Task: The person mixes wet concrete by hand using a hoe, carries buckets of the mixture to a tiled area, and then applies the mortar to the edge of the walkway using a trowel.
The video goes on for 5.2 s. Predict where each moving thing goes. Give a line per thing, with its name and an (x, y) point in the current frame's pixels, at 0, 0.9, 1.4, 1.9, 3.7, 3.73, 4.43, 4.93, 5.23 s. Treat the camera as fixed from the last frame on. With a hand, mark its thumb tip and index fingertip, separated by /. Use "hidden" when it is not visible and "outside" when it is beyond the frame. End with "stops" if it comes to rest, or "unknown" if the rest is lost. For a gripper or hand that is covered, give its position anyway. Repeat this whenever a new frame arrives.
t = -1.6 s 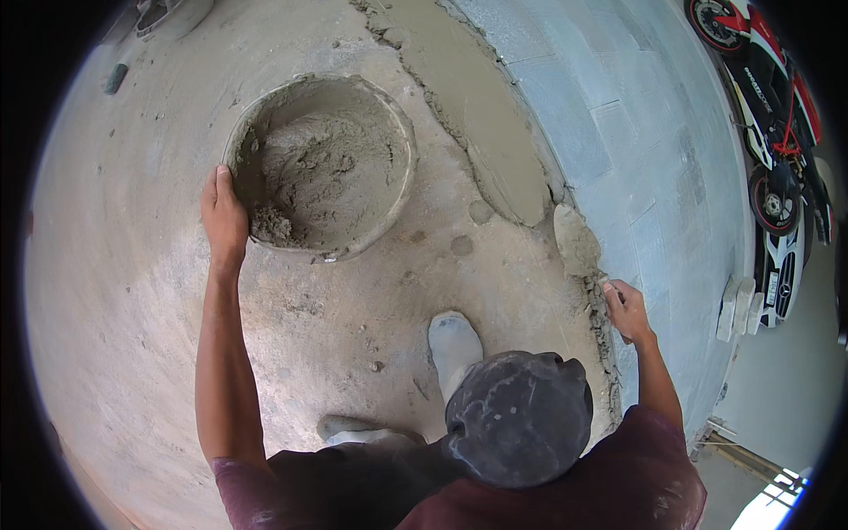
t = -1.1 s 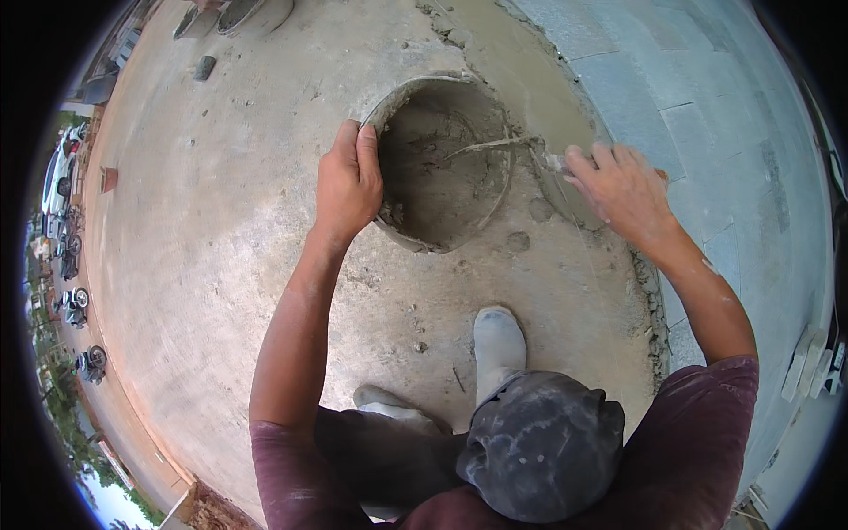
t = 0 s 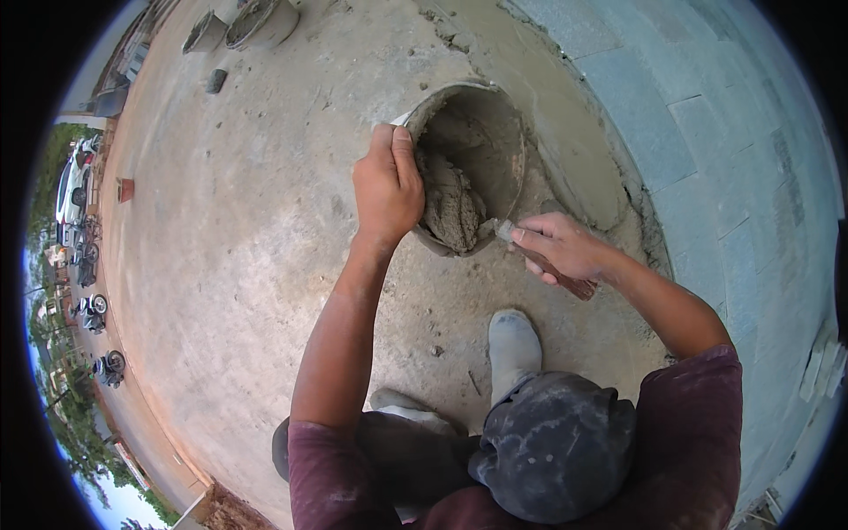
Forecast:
round mortar bucket: (464, 166) (396, 160) (386, 165) (397, 159) (429, 166) (428, 165) (448, 167) (417, 153) (407, 160)
wooden-handled trowel: (482, 228) (637, 257) (641, 268) (632, 272) (533, 182) (527, 175) (470, 225) (653, 269) (651, 276)
left hand: (404, 129)/(403, 146) (306, 163)/(315, 158) (303, 176)/(315, 174) (304, 162)/(319, 163) (357, 139)/(360, 157) (358, 139)/(360, 157) (373, 130)/(378, 151) (326, 140)/(338, 153) (313, 155)/(325, 165)
right hand: (514, 235)/(520, 256) (640, 285)/(641, 289) (631, 303)/(648, 286) (622, 326)/(637, 306) (598, 229)/(586, 195) (589, 216)/(572, 183) (506, 245)/(516, 268) (646, 305)/(664, 287) (646, 312)/(662, 293)

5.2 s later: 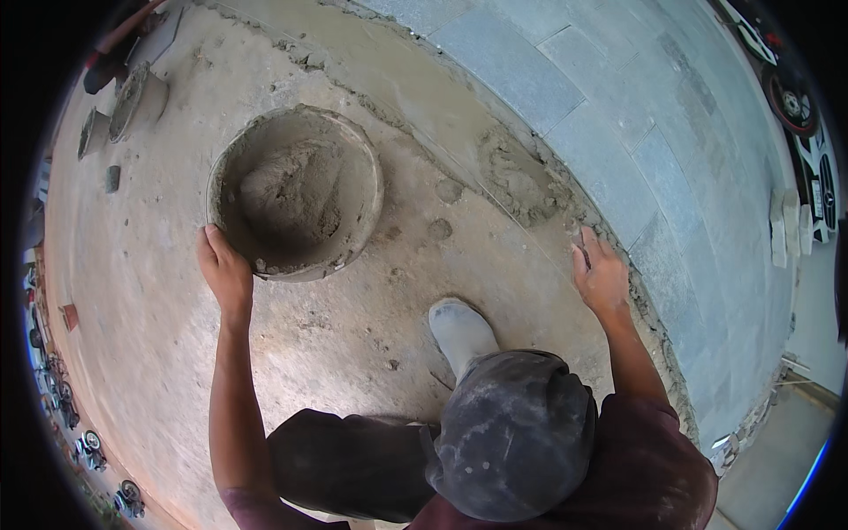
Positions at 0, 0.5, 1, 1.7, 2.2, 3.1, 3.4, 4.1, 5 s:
wooden-handled trowel: (571, 216) (540, 188) (535, 174) (547, 203) (572, 242) (557, 197) (513, 153) (494, 123) (462, 103)
left hand: (208, 224)/(223, 227) (218, 216)/(234, 224) (208, 216)/(223, 222) (208, 221)/(222, 228) (206, 226)/(220, 234) (209, 220)/(223, 228) (218, 213)/(233, 225) stops
right hand: (578, 251)/(588, 229) (571, 215)/(575, 217) (570, 202)/(574, 204) (579, 228)/(584, 232) (604, 257)/(608, 258) (584, 228)/(590, 235) (542, 177)/(552, 187) (519, 143)/(535, 159) (488, 112)/(504, 119)

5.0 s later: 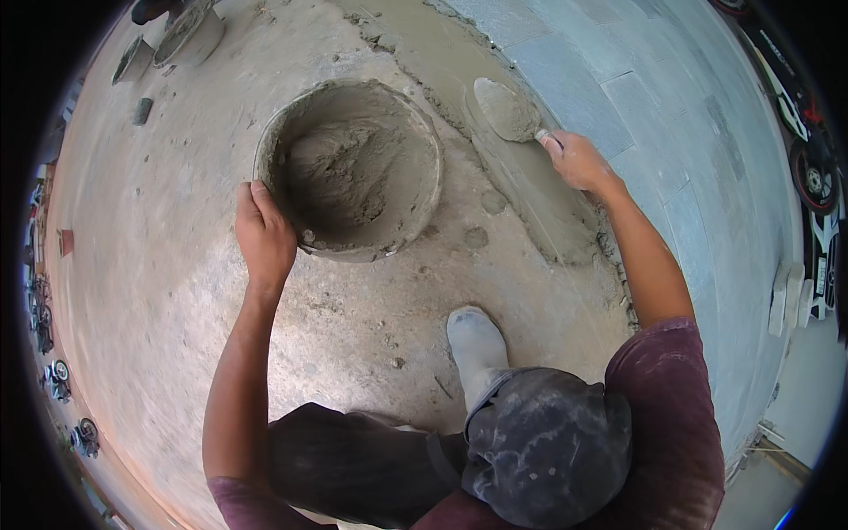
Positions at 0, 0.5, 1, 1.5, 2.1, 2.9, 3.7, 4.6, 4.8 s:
wooden-handled trowel: (519, 122) (525, 120) (537, 138) (533, 145) (532, 154) (528, 152) (536, 135) (593, 255) (614, 292)
right hand: (544, 137)/(554, 146) (538, 137)/(546, 162) (561, 155)/(570, 178) (560, 163)/(570, 180) (559, 172)/(567, 180) (556, 170)/(565, 178) (562, 154)/(571, 167) (615, 289)/(618, 290) (632, 322)/(636, 322)

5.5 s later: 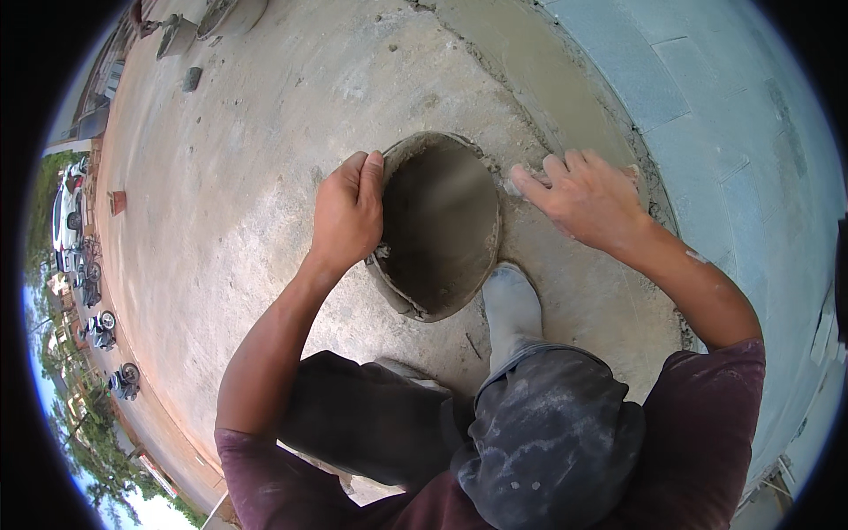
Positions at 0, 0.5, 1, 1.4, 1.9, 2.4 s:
round mortar bucket: (435, 225) (430, 225) (400, 215) (402, 211) (421, 224) (448, 219)
wooden-handled trowel: (488, 182) (460, 263) (552, 238) (661, 270) (659, 280) (678, 286)
left hand: (377, 154)/(372, 186) (381, 147)/(382, 178) (316, 150)/(336, 166) (325, 140)/(343, 154) (346, 147)/(353, 183) (404, 140)/(403, 176)
right hand: (556, 193)/(530, 168) (481, 272)/(499, 279) (584, 281)/(588, 296) (651, 303)/(664, 291) (648, 319)/(662, 304) (667, 337)/(684, 322)

